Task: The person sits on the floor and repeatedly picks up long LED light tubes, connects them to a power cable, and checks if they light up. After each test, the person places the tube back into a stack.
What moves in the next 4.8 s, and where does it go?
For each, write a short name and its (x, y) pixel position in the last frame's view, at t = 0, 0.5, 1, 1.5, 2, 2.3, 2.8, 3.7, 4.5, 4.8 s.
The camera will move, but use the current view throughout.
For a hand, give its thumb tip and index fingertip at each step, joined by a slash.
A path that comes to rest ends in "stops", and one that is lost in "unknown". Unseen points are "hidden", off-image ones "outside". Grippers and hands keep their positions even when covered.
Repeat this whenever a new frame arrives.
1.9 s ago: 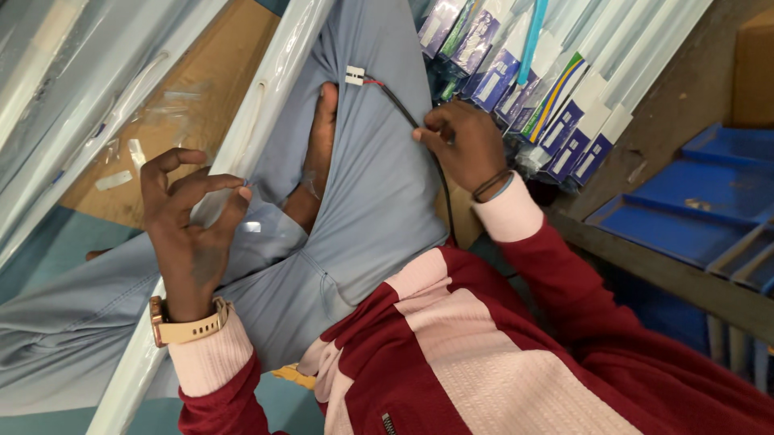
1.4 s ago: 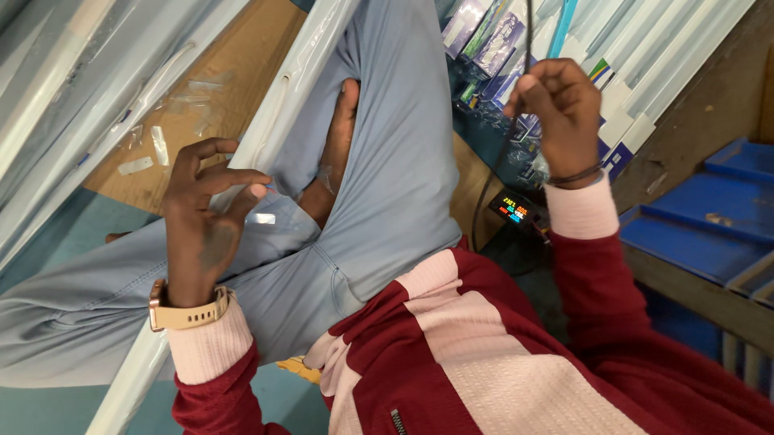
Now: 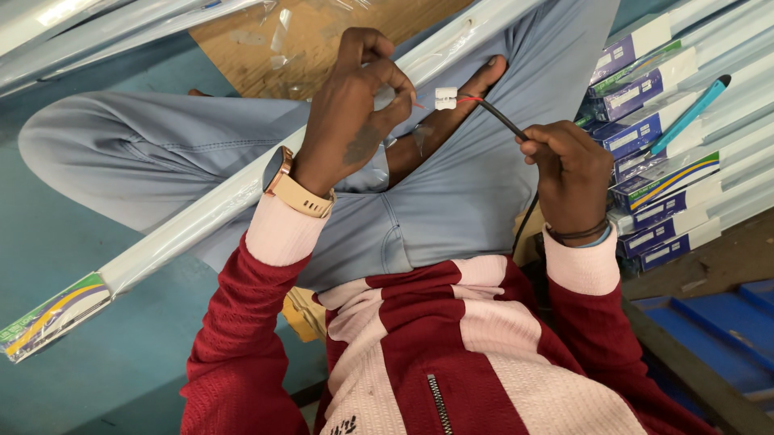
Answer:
LED tube with green-striped end sleeve: (445, 46) (449, 45) (449, 44) (452, 46) (448, 46) (451, 43) (469, 66) (506, 55) (508, 66) (513, 47)
black power cable with white connector: (514, 128) (511, 130) (508, 131) (509, 137) (502, 141) (501, 145) (497, 151) (466, 149) (452, 155) (547, 127)
left hand: (409, 100)/(406, 94) (410, 99)/(406, 96) (409, 101)/(404, 94) (410, 105)/(404, 100) (407, 106)/(403, 99) (409, 102)/(403, 97) (420, 108)/(417, 97) (403, 113)/(391, 106) (416, 114)/(405, 111) (414, 103)/(414, 92)
right hand: (535, 137)/(528, 130) (526, 136)/(524, 130) (521, 139)/(519, 135) (524, 141)/(518, 138) (506, 148)/(514, 143) (511, 153)/(517, 146) (529, 160)/(524, 156) (514, 158)/(514, 154) (503, 162)/(503, 157) (588, 139)/(581, 138)

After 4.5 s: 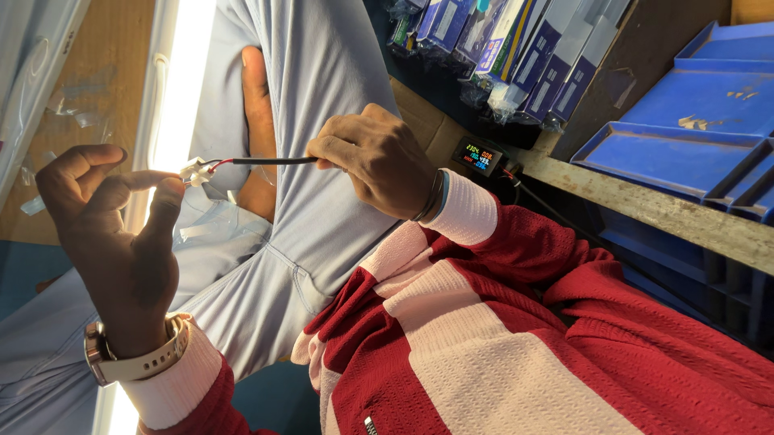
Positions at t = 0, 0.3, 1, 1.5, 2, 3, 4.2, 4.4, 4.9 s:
LED tube with green-striped end sleeve: (175, 97) (138, 86) (149, 21) outside hidden outside outside stops
black power cable with white connector: (296, 161) (359, 59) outside (465, 115) (465, 115) (465, 115) (465, 115) hidden hidden
left hand: (185, 188)/(173, 194) (166, 185)/(150, 180) (191, 196)/(113, 170) (250, 110)/(178, 49) outside (91, 119)/(97, 127) (12, 131)/outside (4, 124)/outside outside
right hand: (314, 157)/(312, 151) (373, 65)/(371, 65) outside (348, 203)/(344, 187) outside outside outside (230, 42)/(252, 48) (208, 124)/(230, 118)

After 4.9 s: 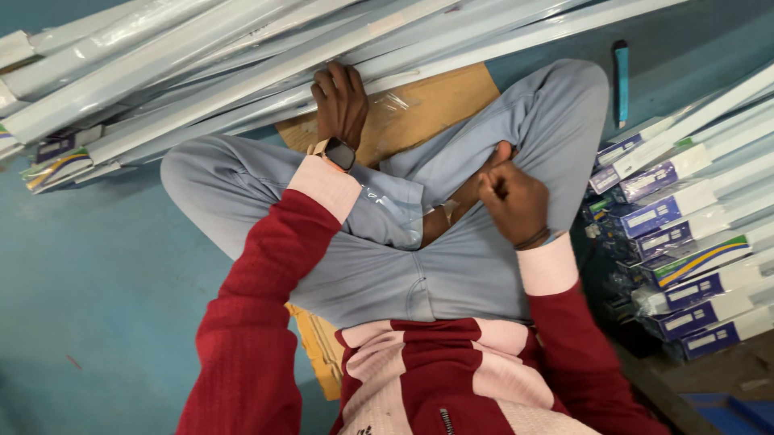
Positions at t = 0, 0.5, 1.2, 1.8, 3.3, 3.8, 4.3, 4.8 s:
LED tube with purple end sleeves: (375, 66) (418, 57) (556, 139) (550, 167) (618, 110) stops
left hand: (349, 88)/(340, 69) (382, 82)/(379, 46) (477, 207)/(483, 160) unknown
right hand: (481, 175)/(493, 181) (492, 169)/(495, 159) (603, 110)/(579, 125) (532, 168)/(520, 199) unknown

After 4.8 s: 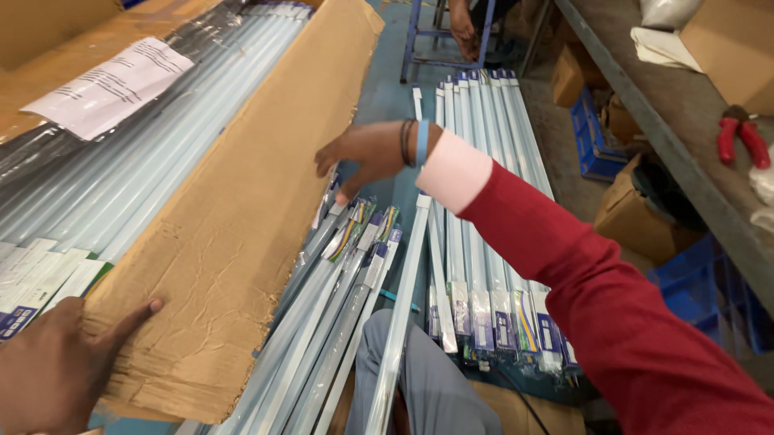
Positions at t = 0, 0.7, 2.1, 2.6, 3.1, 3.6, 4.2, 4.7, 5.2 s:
LED tube with purple end sleeves: (394, 344) (394, 344) (394, 344) (342, 431) (322, 413) (332, 423) (344, 406) (331, 417) (334, 410)
large cardboard box of tubes: (169, 169) (132, 176) (100, 302) (149, 252) (162, 397) stops
left hand: (155, 314)/(84, 334) (142, 313)/(68, 351) unknown
right hand: (340, 192)/(323, 163) (241, 143)/(227, 118) (390, 362)/(379, 341) outside/(338, 390) (338, 396)/(324, 364) outside outside outside outside

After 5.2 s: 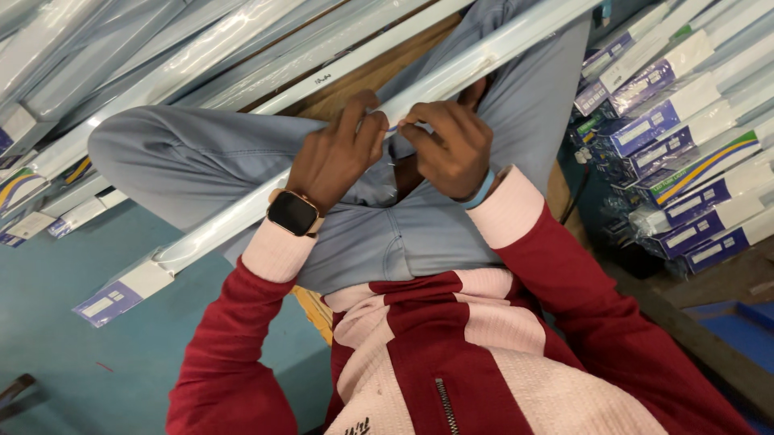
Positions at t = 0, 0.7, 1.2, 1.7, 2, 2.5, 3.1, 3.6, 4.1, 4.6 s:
LED tube with green-striped end sleeve: (683, 22) (683, 22) (683, 22) outside outside outside outside outside stops
LED tube with purple end sleeves: (460, 70) (486, 72) (483, 90) (494, 82) (487, 38) (429, 57) (436, 77) (496, 69) (475, 70) (467, 80)
left hand: (377, 129)/(372, 121) (391, 109)/(389, 93) (411, 144)/(418, 119) (420, 129)/(429, 117) (385, 121)/(387, 118) (336, 124)/(339, 116) (349, 140)/(371, 126) (398, 143)/(401, 125) (398, 132)/(402, 123) (404, 123)/(404, 119)
right hand: (419, 131)/(405, 123) (407, 120)/(406, 106) (423, 137)/(421, 123) (684, 28)/(691, 41) (661, 25)/(681, 33) outside outside (401, 146)/(406, 130) (414, 137)/(408, 140) (422, 128)/(415, 127)

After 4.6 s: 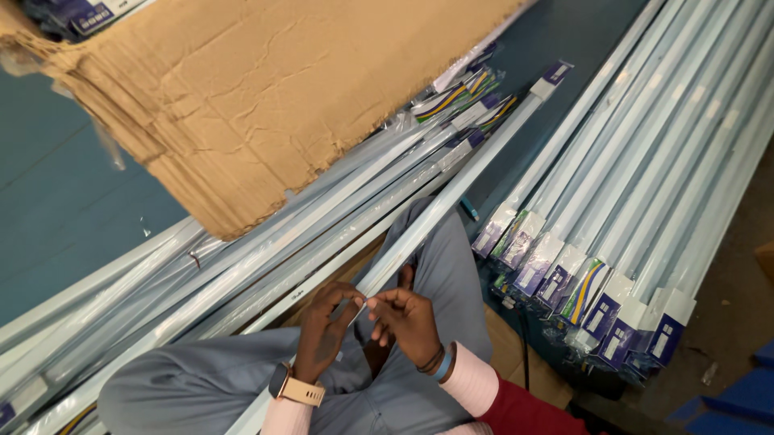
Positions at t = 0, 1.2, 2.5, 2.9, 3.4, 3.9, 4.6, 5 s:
black power cable with white connector: (525, 338) (523, 325) (456, 306) (446, 311) (446, 314) (450, 317) (455, 320) (430, 324)
LED tube with purple end sleeves: (389, 266) (379, 268) (366, 276) (363, 280) (364, 280) stops
left hand: (358, 302)/(359, 299) (347, 310)/(349, 306) (358, 313)/(355, 311) (358, 314)/(355, 313) (359, 314)/(354, 314) (363, 316)/(354, 316) (367, 318)/(359, 318) (363, 313)/(358, 312)
right hand: (373, 302)/(370, 304) (505, 235)/(502, 233) (431, 313)/(433, 310) (418, 315)/(418, 312) (418, 317)/(417, 316) (417, 321)/(419, 321) (418, 323)/(423, 322) (423, 317)/(423, 312)

